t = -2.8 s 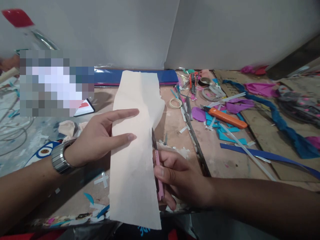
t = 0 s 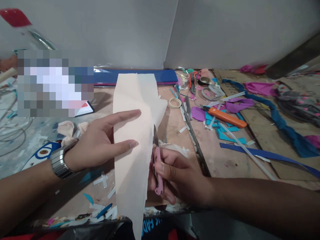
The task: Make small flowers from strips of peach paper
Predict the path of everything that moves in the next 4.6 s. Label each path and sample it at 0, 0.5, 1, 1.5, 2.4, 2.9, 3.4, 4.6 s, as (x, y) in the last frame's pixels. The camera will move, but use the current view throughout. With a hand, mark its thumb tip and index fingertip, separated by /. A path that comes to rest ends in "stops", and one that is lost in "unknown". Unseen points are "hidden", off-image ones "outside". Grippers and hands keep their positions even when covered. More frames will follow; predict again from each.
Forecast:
pink-handled scissors: (158, 157) (158, 157) (159, 155) (159, 152) (158, 152) (159, 152) stops
left hand: (139, 141)/(140, 113) (139, 141)/(140, 112) (138, 140)/(139, 112) (135, 134)/(138, 112) (138, 134)/(138, 116) (138, 136)/(138, 114) (137, 140)/(141, 117) (139, 148)/(143, 115)
right hand: (153, 162)/(150, 168) (154, 160)/(151, 170) (153, 162)/(151, 167) (155, 157)/(153, 164) (154, 155)/(153, 166) (154, 156)/(156, 167) (153, 156)/(154, 165) (155, 150)/(154, 160)

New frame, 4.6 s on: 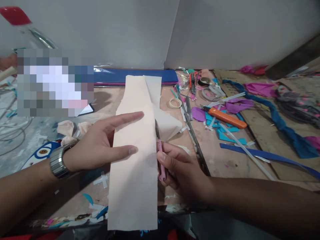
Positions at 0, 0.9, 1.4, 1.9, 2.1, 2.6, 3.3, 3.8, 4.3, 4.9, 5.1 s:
peach paper strip: (136, 152) (132, 152) (134, 153) (134, 154) (133, 152) (135, 153) (135, 154) (134, 154) (129, 152) (131, 155) (130, 155)
left hand: (139, 148)/(143, 114) (137, 135)/(137, 116) (137, 139)/(138, 118) (137, 137)/(137, 115) (136, 137)/(137, 115) (138, 142)/(140, 117) (137, 147)/(142, 117) (136, 137)/(140, 111) (133, 127)/(135, 119) (132, 134)/(140, 121) (133, 135)/(139, 119)
right hand: (155, 150)/(154, 160) (152, 156)/(155, 170) (154, 156)/(156, 166) (153, 156)/(157, 168) (154, 154)/(158, 166) (155, 153)/(157, 165) (155, 151)/(157, 163) (154, 152)/(157, 165) (154, 160)/(158, 172) (156, 157)/(157, 167) (158, 162)/(157, 170)

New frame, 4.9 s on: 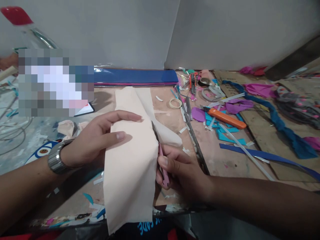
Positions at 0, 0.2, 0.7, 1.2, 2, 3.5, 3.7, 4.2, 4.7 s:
peach paper strip: (131, 155) (130, 155) (126, 158) (126, 161) (126, 160) (134, 160) (136, 160) (134, 156) (135, 157)
pink-handled scissors: (161, 153) (160, 155) (159, 161) (151, 161) (153, 159) (154, 153) (157, 149) stops
left hand: (133, 134)/(140, 121) (133, 135)/(140, 119) (132, 130)/(138, 119) (133, 124)/(130, 131) (137, 137)/(137, 117) (138, 142)/(138, 112) (138, 146)/(141, 117) (135, 136)/(135, 111) (136, 138)/(137, 113)
right hand: (156, 157)/(157, 167) (158, 161)/(157, 170) (161, 167)/(155, 177) (149, 168)/(151, 176) (147, 166)/(149, 170) (148, 158)/(154, 171) (152, 151)/(152, 163) (154, 153)/(156, 168) (154, 154)/(162, 177)

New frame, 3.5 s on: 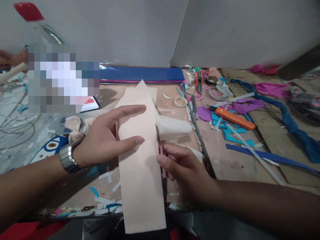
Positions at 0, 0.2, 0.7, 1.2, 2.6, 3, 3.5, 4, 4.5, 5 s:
left hand: (144, 138)/(144, 109) (144, 142)/(148, 114) (142, 133)/(142, 108) (143, 134)/(144, 109) (142, 128)/(140, 106) (144, 128)/(142, 106) (139, 126)/(137, 102) (139, 126)/(138, 103) (142, 135)/(143, 108) (143, 136)/(145, 108)
right hand: (155, 155)/(160, 168) (159, 148)/(158, 160) (161, 150)/(162, 165) (161, 151)/(168, 174) (162, 151)/(168, 175) (160, 151)/(168, 176) (161, 151)/(169, 175) (161, 149)/(169, 174) (160, 150)/(168, 171) (162, 149)/(171, 175)

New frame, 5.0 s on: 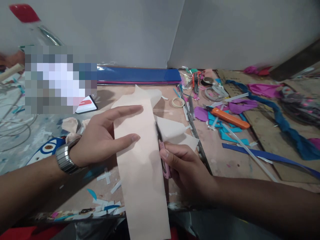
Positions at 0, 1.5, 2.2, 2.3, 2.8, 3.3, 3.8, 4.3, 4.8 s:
peach paper strip: (139, 159) (132, 158) (135, 151) (135, 152) (137, 156) (138, 153) (137, 155) (137, 152) (138, 149)
left hand: (140, 136)/(142, 109) (141, 131)/(137, 101) (142, 143)/(136, 98) (142, 143)/(136, 98) (142, 140)/(135, 97) (142, 149)/(140, 100) (142, 144)/(137, 97) (142, 144)/(137, 97) (140, 142)/(134, 95)
right hand: (159, 149)/(168, 174) (156, 151)/(163, 171) (157, 151)/(161, 170) (157, 151)/(162, 170) (153, 154)/(153, 154) (155, 148)/(153, 153) (156, 150)/(159, 165) (155, 150)/(159, 165) (154, 147)/(159, 162)

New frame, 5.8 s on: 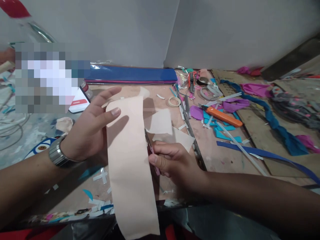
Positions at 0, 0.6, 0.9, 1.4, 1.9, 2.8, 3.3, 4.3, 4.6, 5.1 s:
peach paper strip: (130, 161) (125, 148) (124, 143) (125, 146) (117, 145) (118, 147) (117, 144) (123, 139) stops
pink-handled scissors: (152, 151) (150, 158) (146, 163) (148, 161) (149, 171) (149, 163) (145, 169) (150, 163) stops
left hand: (123, 110)/(121, 90) (129, 118)/(123, 91) (123, 119)/(121, 94) (126, 122)/(126, 90) (128, 130)/(127, 89) (131, 133)/(125, 85) (130, 132)/(119, 78) (136, 140)/(124, 82) (135, 139)/(123, 83) (135, 139)/(121, 82)
right hand: (145, 157)/(153, 170) (146, 164)/(156, 177) (144, 173)/(151, 178) (147, 176)/(143, 168) (147, 184)/(141, 179) (144, 176)/(146, 168) (143, 181)/(147, 184) (144, 175)/(149, 173) (144, 171)/(152, 174) (144, 171)/(153, 174)

